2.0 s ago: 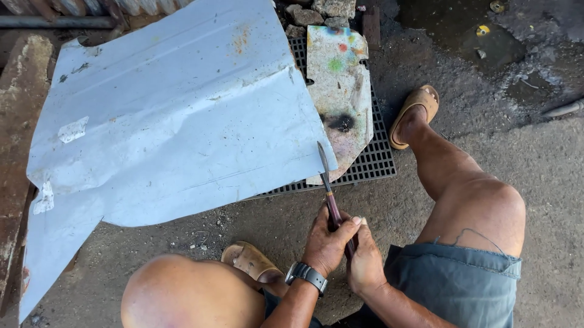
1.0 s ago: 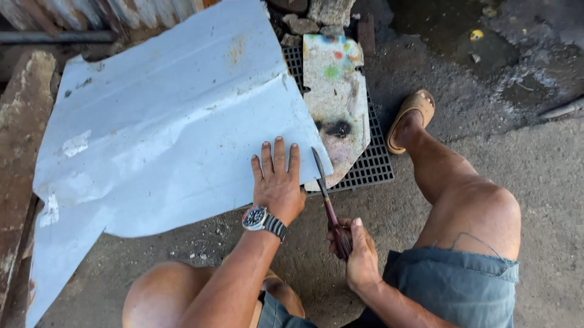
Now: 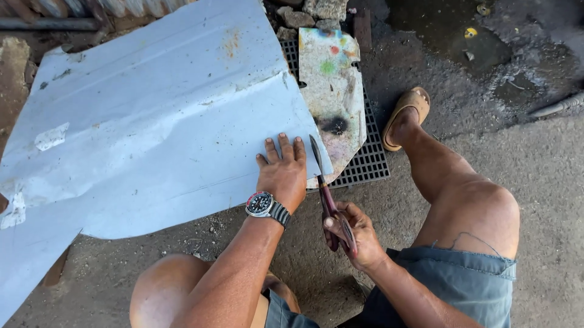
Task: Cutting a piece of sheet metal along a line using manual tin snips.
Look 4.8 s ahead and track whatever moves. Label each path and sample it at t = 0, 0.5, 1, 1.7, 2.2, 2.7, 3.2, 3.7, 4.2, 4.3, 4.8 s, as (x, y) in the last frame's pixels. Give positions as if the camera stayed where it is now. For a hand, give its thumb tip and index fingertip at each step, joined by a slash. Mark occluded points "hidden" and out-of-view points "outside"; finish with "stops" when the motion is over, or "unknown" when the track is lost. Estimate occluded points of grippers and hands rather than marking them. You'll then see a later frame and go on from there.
tin snips with maroon handles: (327, 195) (327, 197) (327, 195) (333, 184) (331, 183) (330, 183) (335, 182) (336, 175) (335, 173) (336, 174) (340, 185)
large pale blue-grey metal sheet: (167, 130) (164, 132) (164, 131) (170, 130) (166, 131) (170, 130) (171, 130) (171, 132) (171, 129) (170, 132) (151, 157)
left hand: (291, 173)/(297, 139) (293, 173)/(297, 140) (295, 174)/(297, 139) (294, 176)/(298, 139) (292, 176)/(297, 139) (293, 177)/(298, 139) (292, 175)/(299, 136) (295, 179)/(297, 138) (293, 175)/(296, 136) (294, 176)/(297, 137) (304, 181)/(303, 143)
right hand: (328, 224)/(328, 213) (352, 220)/(331, 207) (334, 229)/(334, 207) (348, 205)/(338, 196) (352, 203)/(341, 193) (344, 208)/(338, 194) (372, 212)/(347, 195) (352, 197)/(347, 191) (376, 177)/(344, 184) (371, 181)/(345, 185) (364, 195)/(352, 200)

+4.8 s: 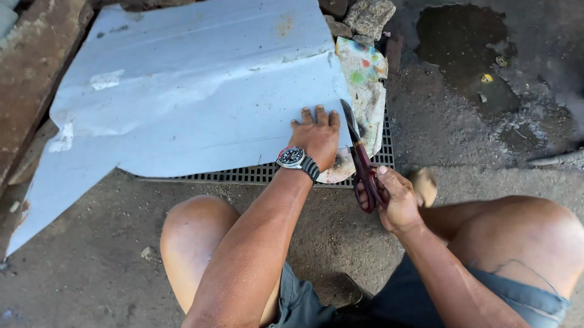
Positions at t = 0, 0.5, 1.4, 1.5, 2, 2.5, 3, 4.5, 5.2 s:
tin snips with maroon handles: (361, 157) (361, 155) (362, 137) (363, 137) (363, 142) (361, 132) (361, 134) (358, 165) (355, 163)
large pale blue-grey metal sheet: (196, 91) (217, 72) (222, 62) (221, 65) (226, 63) (223, 63) (222, 67) (225, 81) (220, 81)
left hand: (328, 149)/(333, 112) (320, 143)/(332, 106) (322, 140)/(333, 106) (322, 140)/(333, 106) (321, 140)/(335, 104) (320, 140)/(333, 105) (320, 143)/(332, 106) (311, 178)/(330, 140) (310, 176)/(329, 140)
right hand: (383, 169)/(370, 173) (373, 181)/(366, 164) (401, 148)/(362, 151) (401, 143)/(360, 152) (391, 159)/(374, 154) (379, 150)/(362, 148) (381, 152)/(362, 149) (373, 195)/(365, 181) (371, 187)/(357, 173)

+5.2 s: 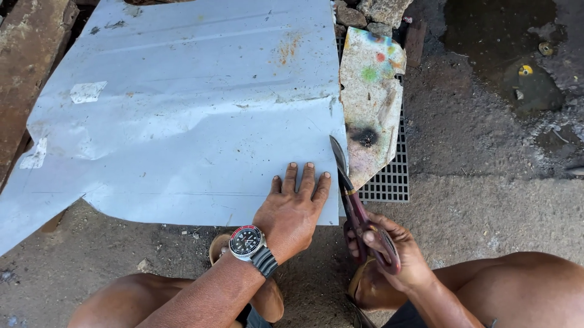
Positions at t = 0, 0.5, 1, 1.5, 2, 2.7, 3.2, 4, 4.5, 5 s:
tin snips with maroon handles: (354, 202) (359, 200) (360, 198) (358, 191) (362, 188) (367, 190) (362, 181) (364, 180) (365, 184) (355, 195)
left hand: (302, 218)/(324, 176) (298, 219)/(324, 175) (302, 219)/(325, 174) (300, 218)/(324, 173) (301, 215)/(323, 171) (298, 219)/(322, 173) (296, 217)/(320, 172) (297, 218)/(320, 172) (296, 219)/(324, 173) (290, 227)/(317, 182)
right hand: (373, 235)/(357, 213) (384, 236)/(367, 210) (401, 240)/(369, 209) (372, 221)/(362, 206) (415, 199)/(368, 204) (419, 206)/(376, 205) (393, 202)/(367, 190) (407, 198)/(375, 195) (402, 217)/(382, 196) (389, 228)/(370, 208)

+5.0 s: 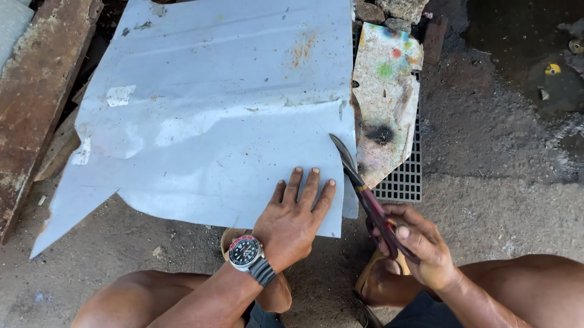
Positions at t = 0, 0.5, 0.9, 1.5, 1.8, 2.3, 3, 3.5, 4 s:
tin snips with maroon handles: (368, 199) (365, 196) (373, 197) (380, 246) (358, 247) (364, 244) (417, 262) (342, 275) (343, 274)
large pale blue-grey metal sheet: (219, 116) (222, 121) (226, 125) (219, 135) (217, 143) (225, 144) (225, 130) (222, 136) (238, 144)
left hand: (301, 228)/(330, 183) (188, 188)/(162, 183) (175, 212)/(184, 205) (147, 196)/(121, 185) (154, 212)/(142, 210) (158, 214)/(172, 201) (147, 182)/(142, 153) (161, 196)/(163, 187) (242, 204)/(223, 178)
right hand: (401, 233)/(383, 212) (404, 222)/(382, 207) (417, 229)/(395, 207) (411, 287)/(389, 263) (384, 286)/(363, 264) (384, 292)/(366, 254) outside/(394, 263) (349, 321)/(343, 277) (346, 324)/(343, 273)

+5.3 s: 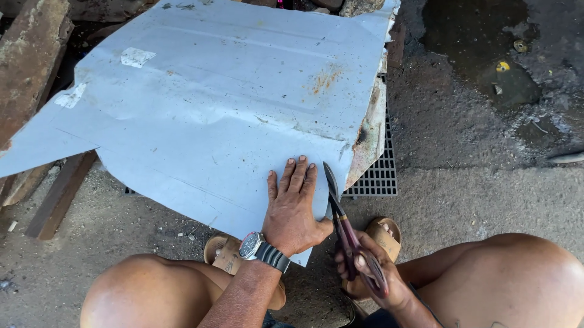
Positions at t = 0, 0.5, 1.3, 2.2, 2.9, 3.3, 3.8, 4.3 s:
left hand: (326, 220)/(310, 166) (325, 221)/(315, 168) (324, 219)/(331, 173) (321, 220)/(326, 170) (323, 220)/(316, 172) (321, 221)/(318, 171) (319, 221)/(330, 173) (321, 223)/(321, 168)
right hand: (356, 260)/(344, 239) (344, 257)/(341, 230) (342, 257)/(342, 236) (359, 263)/(348, 233) (356, 247)/(347, 224) (356, 250)/(352, 228) (358, 251)/(350, 227) (385, 252)/(356, 229)

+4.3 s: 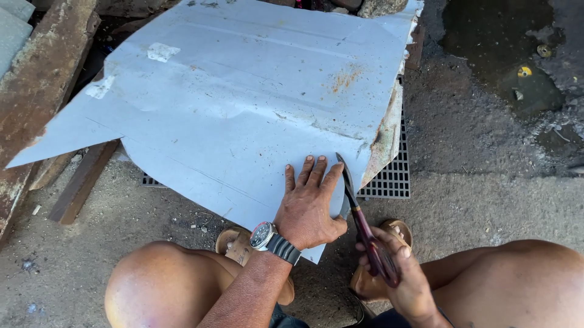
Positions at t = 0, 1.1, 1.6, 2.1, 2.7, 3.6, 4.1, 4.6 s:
tin snips with maroon handles: (360, 219) (359, 208) (360, 210) (359, 209) (357, 203) (357, 204) (351, 205) (347, 205)
left hand: (334, 219)/(337, 164) (336, 219)/(344, 168) (332, 220)/(336, 165) (335, 218)/(333, 171) (335, 220)/(344, 167) (335, 218)/(343, 168) (307, 193)/(294, 163) (203, 197)/(196, 193)
right hand: (399, 251)/(369, 226) (402, 235)/(369, 218) (374, 244)/(371, 228) (385, 242)/(376, 221) (369, 235)/(368, 214) (367, 239)/(369, 225) (363, 234)/(362, 222) (366, 234)/(359, 221)

